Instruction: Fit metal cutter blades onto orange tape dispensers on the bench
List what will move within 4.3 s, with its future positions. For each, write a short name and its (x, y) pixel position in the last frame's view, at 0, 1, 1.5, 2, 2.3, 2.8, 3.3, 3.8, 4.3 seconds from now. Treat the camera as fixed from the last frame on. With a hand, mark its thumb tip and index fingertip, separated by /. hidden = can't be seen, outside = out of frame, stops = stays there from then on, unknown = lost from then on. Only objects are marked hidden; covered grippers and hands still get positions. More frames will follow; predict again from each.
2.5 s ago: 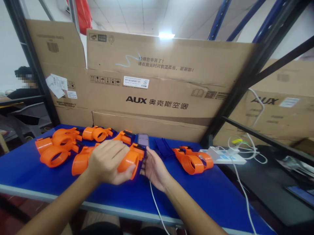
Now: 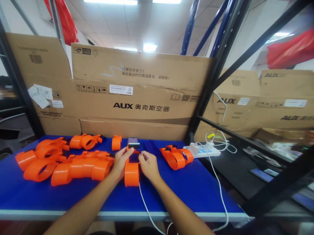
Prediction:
orange tape dispenser: (132, 171) (123, 165) (129, 169) (131, 172) (132, 173) (132, 173) (132, 172) (133, 176) (132, 177)
dark blue plastic guard: hidden (129, 143) (149, 147) (148, 148) (148, 147) (147, 148) hidden hidden hidden
left hand: (134, 148)/(134, 148) (123, 141)/(127, 150) (129, 145)/(130, 152) (133, 148)/(132, 156) (133, 148)/(132, 155) (134, 149)/(131, 154) (133, 148)/(132, 150) (135, 150)/(134, 152) (135, 150)/(134, 154)
right hand: (140, 154)/(143, 161) (139, 151)/(140, 157) (155, 147)/(156, 139) (157, 146)/(156, 140) (158, 146)/(155, 142) (153, 151)/(151, 145) (143, 151)/(143, 142) (138, 156)/(136, 147) (138, 157)/(135, 148)

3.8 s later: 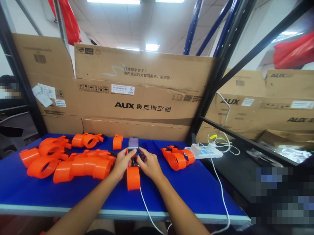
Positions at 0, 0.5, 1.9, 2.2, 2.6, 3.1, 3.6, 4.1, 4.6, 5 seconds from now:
right hand: (138, 156)/(137, 146) (139, 156)/(136, 148) (138, 159)/(138, 151) (139, 159)/(138, 150) (139, 157)/(137, 150) (149, 149)/(146, 150) (151, 149)/(150, 147) (144, 157)/(142, 151) (145, 153)/(142, 146) (137, 156)/(135, 149)

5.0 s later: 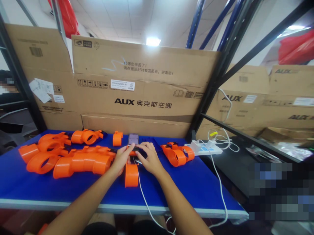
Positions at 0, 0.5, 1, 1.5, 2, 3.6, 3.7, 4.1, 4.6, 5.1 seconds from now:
orange tape dispenser: (132, 173) (124, 169) (125, 169) (126, 170) (127, 171) (133, 155) (138, 148) (137, 147) (129, 155) (106, 166)
orange tape dispenser: (102, 163) (102, 163) (102, 163) (102, 163) (102, 163) (102, 163) (102, 163) (102, 163) (97, 153) (89, 140)
metal cutter blade: hidden (126, 143) (129, 144) (132, 145) (135, 145) hidden hidden hidden hidden hidden
left hand: (134, 145)/(134, 148) (125, 141)/(126, 147) (126, 141)/(126, 148) (125, 142)/(126, 148) (128, 143)/(129, 148) (118, 138)/(128, 142) unknown
right hand: (138, 152)/(135, 146) (136, 152)/(135, 149) (134, 152)/(132, 150) (132, 153)/(130, 153) (138, 145)/(135, 143) (135, 156)/(134, 145) (143, 147)/(141, 140) (144, 143)/(138, 142) (135, 148)/(129, 147) (113, 164)/(112, 154)

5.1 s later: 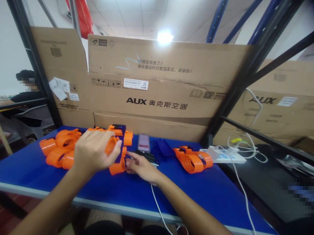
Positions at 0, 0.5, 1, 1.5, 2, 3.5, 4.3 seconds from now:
orange tape dispenser: (118, 166) (116, 163) (113, 161) stops
orange tape dispenser: (109, 142) (141, 158) (153, 158) (156, 165) (149, 171) stops
metal cutter blade: hidden hidden hidden (153, 139) (148, 142) stops
left hand: (117, 141)/(114, 136) (148, 162)/(146, 154) (140, 148)/(142, 141) (151, 143)/(151, 138) (148, 145)/(147, 145) (146, 146)/(144, 151) (147, 147)/(144, 151)
right hand: (126, 165)/(123, 154) (146, 140)/(139, 139) (155, 140)/(153, 137) (153, 144)/(150, 140) (152, 152)/(153, 156) (153, 152)/(154, 160) (154, 153)/(156, 161)

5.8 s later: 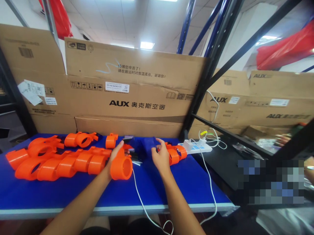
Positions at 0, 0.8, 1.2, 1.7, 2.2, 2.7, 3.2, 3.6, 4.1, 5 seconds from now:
orange tape dispenser: (121, 166) (125, 167) (125, 167) (130, 170) (128, 172) (129, 167) (131, 168) (131, 170) (131, 170) (129, 174)
left hand: (123, 140)/(127, 147) (127, 142)/(126, 147) (127, 143)/(126, 147) (131, 146)/(131, 147) (132, 146)/(131, 150) (128, 142)/(131, 146) (130, 143)/(130, 147) (131, 144)/(130, 148) stops
right hand: (154, 147)/(156, 139) (140, 164)/(143, 162) (141, 156)/(144, 157) (135, 151)/(134, 145) (135, 151)/(134, 146) (137, 151)/(133, 142) (138, 152)/(134, 143) (138, 155)/(133, 145) (137, 155)/(133, 146) (136, 152)/(134, 145)

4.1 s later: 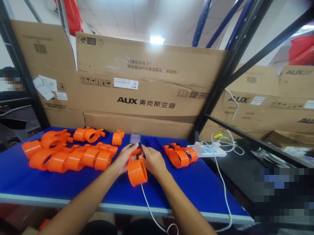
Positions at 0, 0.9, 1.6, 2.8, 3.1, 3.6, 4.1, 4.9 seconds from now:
orange tape dispenser: (137, 170) (134, 173) (133, 173) (129, 169) (133, 176) (129, 171) (127, 168) (135, 158)
metal cutter blade: hidden (136, 145) hidden hidden (140, 148) (143, 145) hidden hidden
left hand: (138, 143)/(137, 148) (138, 145)/(136, 147) (138, 145)/(136, 147) (131, 138)/(132, 147) (137, 144)/(139, 150) (133, 141)/(130, 147) (128, 138)/(128, 149) (125, 137)/(131, 138)
right hand: (144, 155)/(139, 145) (142, 152)/(140, 144) (150, 148)/(150, 148) (144, 151)/(143, 148) (141, 149)/(139, 147) (147, 146)/(146, 147) (144, 157)/(144, 159) (143, 166)/(136, 150)

